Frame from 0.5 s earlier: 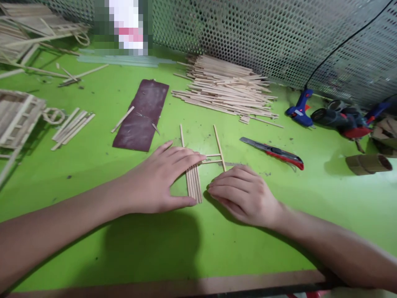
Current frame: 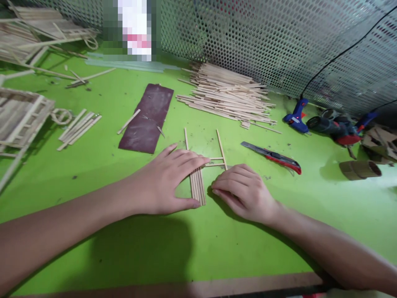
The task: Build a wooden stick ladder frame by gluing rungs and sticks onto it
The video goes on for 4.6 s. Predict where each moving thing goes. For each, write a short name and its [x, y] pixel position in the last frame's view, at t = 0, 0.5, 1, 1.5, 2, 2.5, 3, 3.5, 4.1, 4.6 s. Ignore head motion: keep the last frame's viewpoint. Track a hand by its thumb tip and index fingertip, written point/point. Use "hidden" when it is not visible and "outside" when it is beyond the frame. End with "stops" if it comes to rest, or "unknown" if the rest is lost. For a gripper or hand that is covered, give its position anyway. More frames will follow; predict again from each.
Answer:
short wooden stick: [129, 122] [129, 122] [129, 122] [129, 122] [129, 122] [129, 122] [129, 119] [141, 118] [164, 127] [166, 125]
left hand: [204, 204]/[208, 162] [203, 205]/[209, 159] [202, 201]/[207, 157] [193, 163]/[197, 141] [191, 158]/[191, 139] [183, 151]/[187, 140] [135, 119]/[117, 127] [138, 119]/[134, 123] [149, 119]/[149, 121] [147, 121]/[150, 123]
right hand: [213, 190]/[213, 193] [210, 192]/[208, 195] [215, 188]/[214, 190] [214, 185]/[216, 188] [222, 181]/[221, 182] [221, 180]/[217, 176] [223, 178]/[218, 179] [224, 174]/[218, 174] [320, 91]/[316, 96] [299, 110]/[291, 111]

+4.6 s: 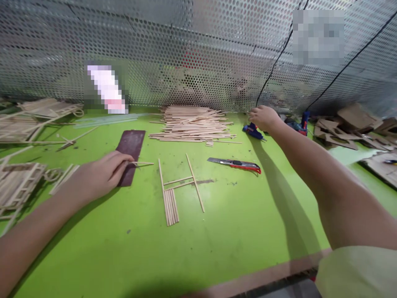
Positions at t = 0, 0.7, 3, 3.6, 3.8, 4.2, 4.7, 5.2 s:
blue hot glue gun: [252, 130] [269, 95] [249, 112] [249, 125] [247, 126] [241, 128] [246, 125] [251, 128]
translucent glue stick: hidden hidden outside [146, 10] [150, 23] [150, 33] [150, 81] [180, 75]
short wooden stick: [139, 164] [142, 167] [140, 172] stops
right hand: [254, 123]/[249, 124] [279, 87]/[278, 86] [257, 106]/[256, 101] [258, 112]/[255, 107] [257, 112]/[253, 109] [251, 114]/[245, 113] [253, 118]/[249, 110] [257, 114]/[251, 114]

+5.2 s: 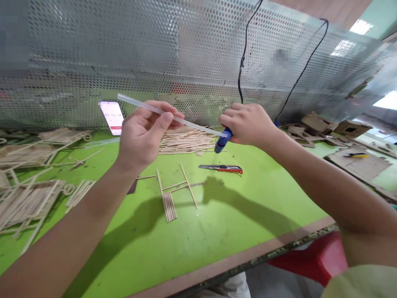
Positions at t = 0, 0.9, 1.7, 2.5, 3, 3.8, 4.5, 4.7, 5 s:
blue hot glue gun: [223, 138] [219, 140] [219, 140] [222, 142] [213, 133] [209, 136] [213, 146] [213, 146] [210, 135]
translucent glue stick: [171, 117] [162, 125] [169, 100] [193, 93] [199, 65] [229, 95] [231, 104] [230, 105] [226, 97]
left hand: [177, 112]/[174, 112] [210, 137]/[208, 140] [213, 133]/[207, 135] [218, 112]/[202, 123] [219, 97]/[208, 113] [154, 164]/[152, 167] [149, 179]/[151, 173] [153, 178]/[155, 176] [148, 176]/[150, 178]
right hand: [227, 129]/[224, 128] [230, 126]/[225, 129] [226, 130]/[223, 129] [229, 141]/[227, 137] [220, 134]/[218, 130] [213, 142]/[212, 136] [217, 150]/[218, 145] [217, 150]/[217, 145] [214, 142]/[215, 137]

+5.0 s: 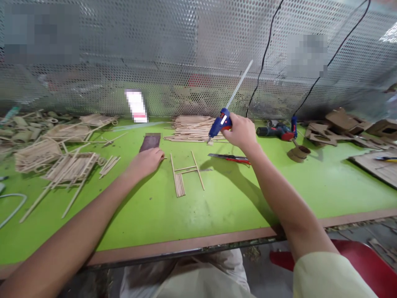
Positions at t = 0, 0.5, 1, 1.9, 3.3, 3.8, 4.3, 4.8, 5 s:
blue hot glue gun: [221, 123] [217, 126] [222, 116] [218, 112] [211, 115] [212, 115] stops
translucent glue stick: [239, 85] [234, 86] [245, 78] [246, 72] [242, 72] [243, 71] [245, 71] stops
short wooden stick: [162, 157] [164, 157] [169, 150] [188, 142] [188, 140] stops
left hand: [162, 158]/[164, 161] [162, 154]/[162, 155] [163, 150]/[162, 154] [187, 141]/[184, 143] [187, 139]/[183, 140] [186, 139]/[182, 140] stops
right hand: [224, 130]/[225, 127] [222, 132]/[222, 129] [225, 125]/[229, 125] [223, 121]/[227, 120] [216, 124]/[219, 121] [216, 124]/[221, 120] [218, 123]/[221, 120] stops

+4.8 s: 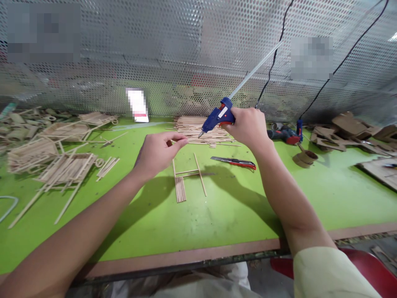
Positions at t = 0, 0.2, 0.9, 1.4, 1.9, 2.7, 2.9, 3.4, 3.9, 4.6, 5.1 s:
blue hot glue gun: [219, 115] [219, 115] [219, 115] [221, 114] [218, 116] [220, 114] [221, 114] [223, 113] [225, 111] [228, 110] [234, 111]
translucent glue stick: [256, 70] [255, 70] [257, 69] [258, 69] [255, 68] [259, 68] [260, 67] [263, 66] [266, 64] [268, 64] [270, 66]
short wooden stick: [190, 140] [190, 140] [190, 139] [190, 138] [190, 139] [189, 139] [190, 138] [189, 137] [189, 136] [188, 136] [175, 114]
left hand: [187, 139]/[186, 141] [187, 140]/[186, 141] [186, 139]/[186, 140] [185, 138]/[186, 140] [186, 140]/[186, 140] [186, 140]/[186, 139] [185, 139]/[185, 140] [183, 138]/[184, 138] [182, 138]/[183, 137] [183, 136]/[182, 137] [163, 117]/[161, 118]
right hand: [224, 124]/[228, 122] [224, 124]/[228, 121] [225, 124]/[229, 121] [227, 123]/[230, 121] [224, 125]/[227, 122] [227, 123]/[230, 120] [227, 123]/[230, 120] [228, 121]/[232, 120] [232, 120]/[234, 119] [233, 120]/[235, 118] [237, 119]/[242, 116]

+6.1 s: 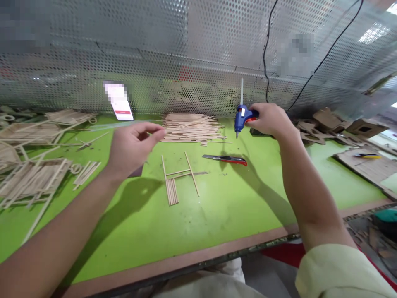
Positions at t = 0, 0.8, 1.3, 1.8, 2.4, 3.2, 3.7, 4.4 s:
blue hot glue gun: [243, 117] [226, 111] [223, 112] [209, 111] [207, 112] [235, 103] [247, 135] [247, 139]
translucent glue stick: [242, 92] [240, 46] [236, 50] [225, 44] [222, 44] [253, 51] [236, 122] [234, 124]
short wooden stick: [174, 130] [197, 152] [198, 152] [196, 151] [196, 150] [178, 133] [164, 111] [177, 130]
left hand: [165, 133]/[165, 133] [189, 152]/[189, 155] [190, 153]/[190, 156] [189, 150]/[188, 153] [189, 150]/[189, 152] [168, 132]/[167, 132] [155, 114]/[144, 115] [165, 133]/[164, 132]
right hand: [249, 122]/[246, 119] [234, 117]/[231, 108] [230, 117]/[226, 109] [218, 117]/[214, 108] [217, 115]/[212, 105] [238, 107]/[241, 102] [253, 131]/[250, 131] [251, 133]/[242, 131]

